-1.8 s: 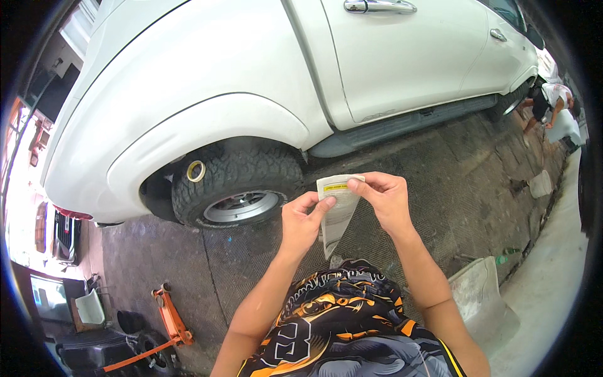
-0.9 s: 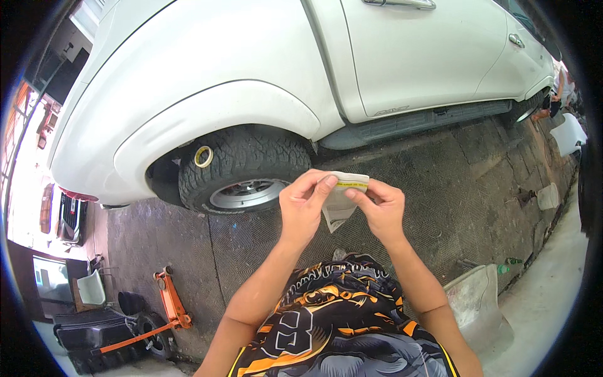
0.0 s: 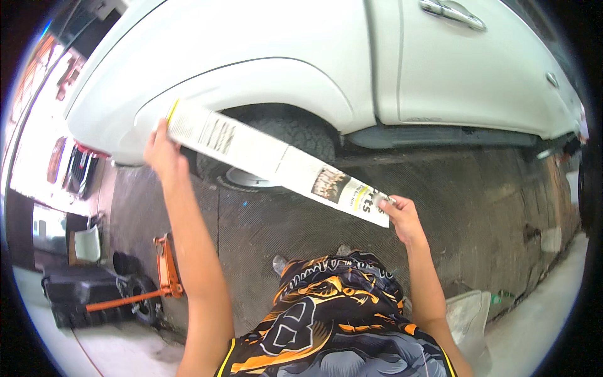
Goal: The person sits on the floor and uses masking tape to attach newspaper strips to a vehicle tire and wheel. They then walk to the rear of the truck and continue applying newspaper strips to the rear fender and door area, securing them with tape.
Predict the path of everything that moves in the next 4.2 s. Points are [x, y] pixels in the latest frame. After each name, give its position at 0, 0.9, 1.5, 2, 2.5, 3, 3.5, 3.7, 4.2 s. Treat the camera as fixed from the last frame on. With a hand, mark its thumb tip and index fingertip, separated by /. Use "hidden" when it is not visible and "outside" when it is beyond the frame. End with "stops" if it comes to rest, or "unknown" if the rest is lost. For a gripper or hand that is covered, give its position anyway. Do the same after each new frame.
folded newspaper strips: [281, 164] [302, 191] [264, 182] [131, 225] [153, 218] [94, 238] [97, 252] [102, 250] [139, 261]
left hand: [162, 119]/[165, 120] [190, 188]/[194, 182] [208, 152]/[213, 150] [64, 208]/[67, 200] [107, 211]/[110, 210] [68, 245]/[70, 239] [89, 250]/[93, 246] [93, 254]/[101, 250] [109, 265]/[113, 258]
right hand: [380, 203]/[377, 204] [402, 191]/[399, 189] [288, 202]/[285, 198] [298, 235]/[299, 233] [199, 227]/[195, 222] [230, 245]/[232, 234] [168, 265]/[162, 238] [179, 265]/[171, 251] [172, 258]/[168, 241]

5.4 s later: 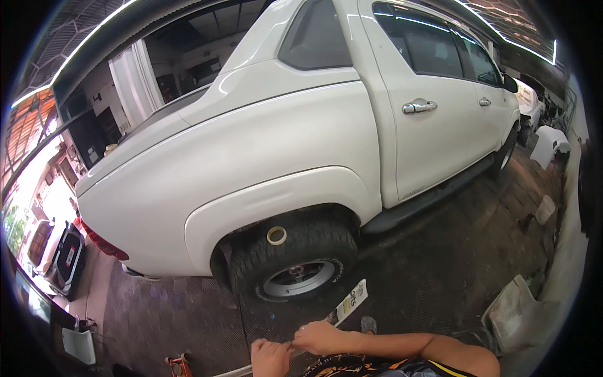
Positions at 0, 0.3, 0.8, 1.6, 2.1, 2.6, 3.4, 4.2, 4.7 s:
folded newspaper strips: [332, 319] [302, 352] [359, 332] [412, 286] [432, 277] [435, 263] [461, 253] [451, 244] [456, 236]
left hand: [287, 349]/[289, 338] [280, 356]/[281, 354] [238, 344]/[232, 348] [395, 286]/[394, 286] [390, 283]/[384, 273] [431, 264]/[430, 264] [419, 283]/[419, 281] [438, 249]/[439, 246] [449, 240]/[448, 237]
right hand: [297, 349]/[297, 346] [313, 345]/[313, 342] [378, 320]/[379, 318] [451, 264]/[449, 263] [459, 253]/[459, 253] [468, 224]/[466, 217] [491, 211]/[491, 206] [461, 229]/[460, 212] [454, 234]/[454, 224]

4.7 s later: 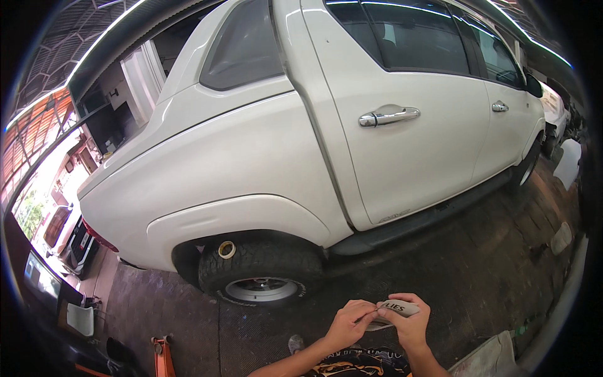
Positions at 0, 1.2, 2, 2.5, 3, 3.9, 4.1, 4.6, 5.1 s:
folded newspaper strips: [388, 312] [377, 324] [404, 325] [369, 327] [379, 307] [368, 318] [372, 315] [359, 323] [362, 326]
left hand: [376, 314]/[377, 310] [368, 316]/[370, 311] [356, 340]/[359, 336] [356, 326]/[357, 317] [363, 306]/[365, 305] [359, 310]/[361, 307] [361, 309]/[363, 307] [352, 305]/[357, 306] [359, 316]/[358, 312]
right hand: [382, 311]/[392, 295] [381, 314]/[385, 302] [457, 279]/[459, 276] [392, 313]/[394, 308] [367, 310]/[383, 286] [380, 310]/[379, 305] [380, 308]/[381, 305] [374, 312]/[376, 309] [364, 316]/[368, 305]

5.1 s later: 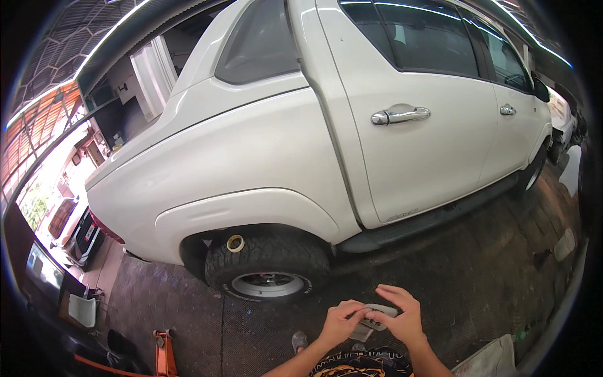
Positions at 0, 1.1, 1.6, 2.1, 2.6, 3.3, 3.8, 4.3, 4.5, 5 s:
folded newspaper strips: [370, 320] [419, 295] [422, 287] [403, 295] [385, 303] [363, 305] [289, 302] [262, 323] [266, 329] [318, 331]
left hand: [367, 310]/[367, 306] [369, 327]/[369, 324] [330, 325]/[331, 322] [333, 302]/[328, 294] [380, 314]/[383, 303] [338, 321]/[338, 316] [256, 349]/[259, 346] [260, 322]/[263, 316] [264, 324]/[268, 322] [283, 339]/[284, 337]
right hand: [373, 310]/[377, 299] [469, 222]/[472, 224] [508, 197]/[507, 200] [473, 249]/[473, 252] [387, 302]/[390, 297] [388, 269]/[392, 267] [354, 273]/[360, 275] [252, 320]/[255, 315] [258, 324]/[262, 319] [327, 306]/[331, 302]

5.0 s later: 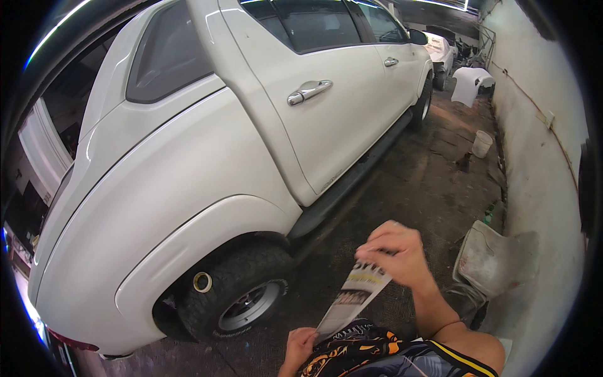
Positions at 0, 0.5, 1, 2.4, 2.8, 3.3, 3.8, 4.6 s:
folded newspaper strips: [351, 298] [327, 306] [298, 326] [304, 329] [295, 328] [315, 316] [309, 317] [299, 316]
left hand: [316, 335]/[315, 333] [286, 352]/[277, 343] [296, 332]/[294, 326] [298, 332]/[289, 323] [287, 329]/[280, 326] [317, 331]/[305, 325] [301, 323]/[294, 320] [270, 310]/[267, 306]
right hand: [361, 258]/[363, 251] [339, 272]/[338, 268] [290, 337]/[289, 328] [315, 294]/[314, 292] [305, 314]/[304, 310] [318, 331]/[328, 313] [314, 323]/[317, 312] [295, 291]/[293, 285]

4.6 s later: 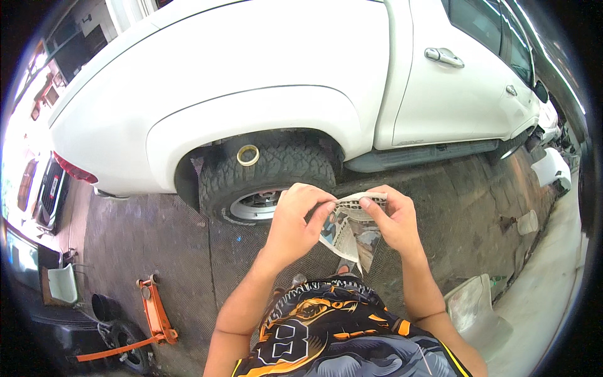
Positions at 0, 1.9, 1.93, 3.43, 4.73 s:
folded newspaper strips: [351, 229] [338, 230] [336, 228] [310, 206] [323, 221]
left hand: [329, 207]/[330, 201] [311, 231]/[309, 227] [310, 233]/[308, 229] [289, 221]/[286, 209] [304, 226]/[308, 227]
right hand: [362, 203]/[361, 197] [351, 222]/[354, 216] [353, 218]/[356, 214] [338, 216]/[343, 214] [353, 217]/[352, 211]

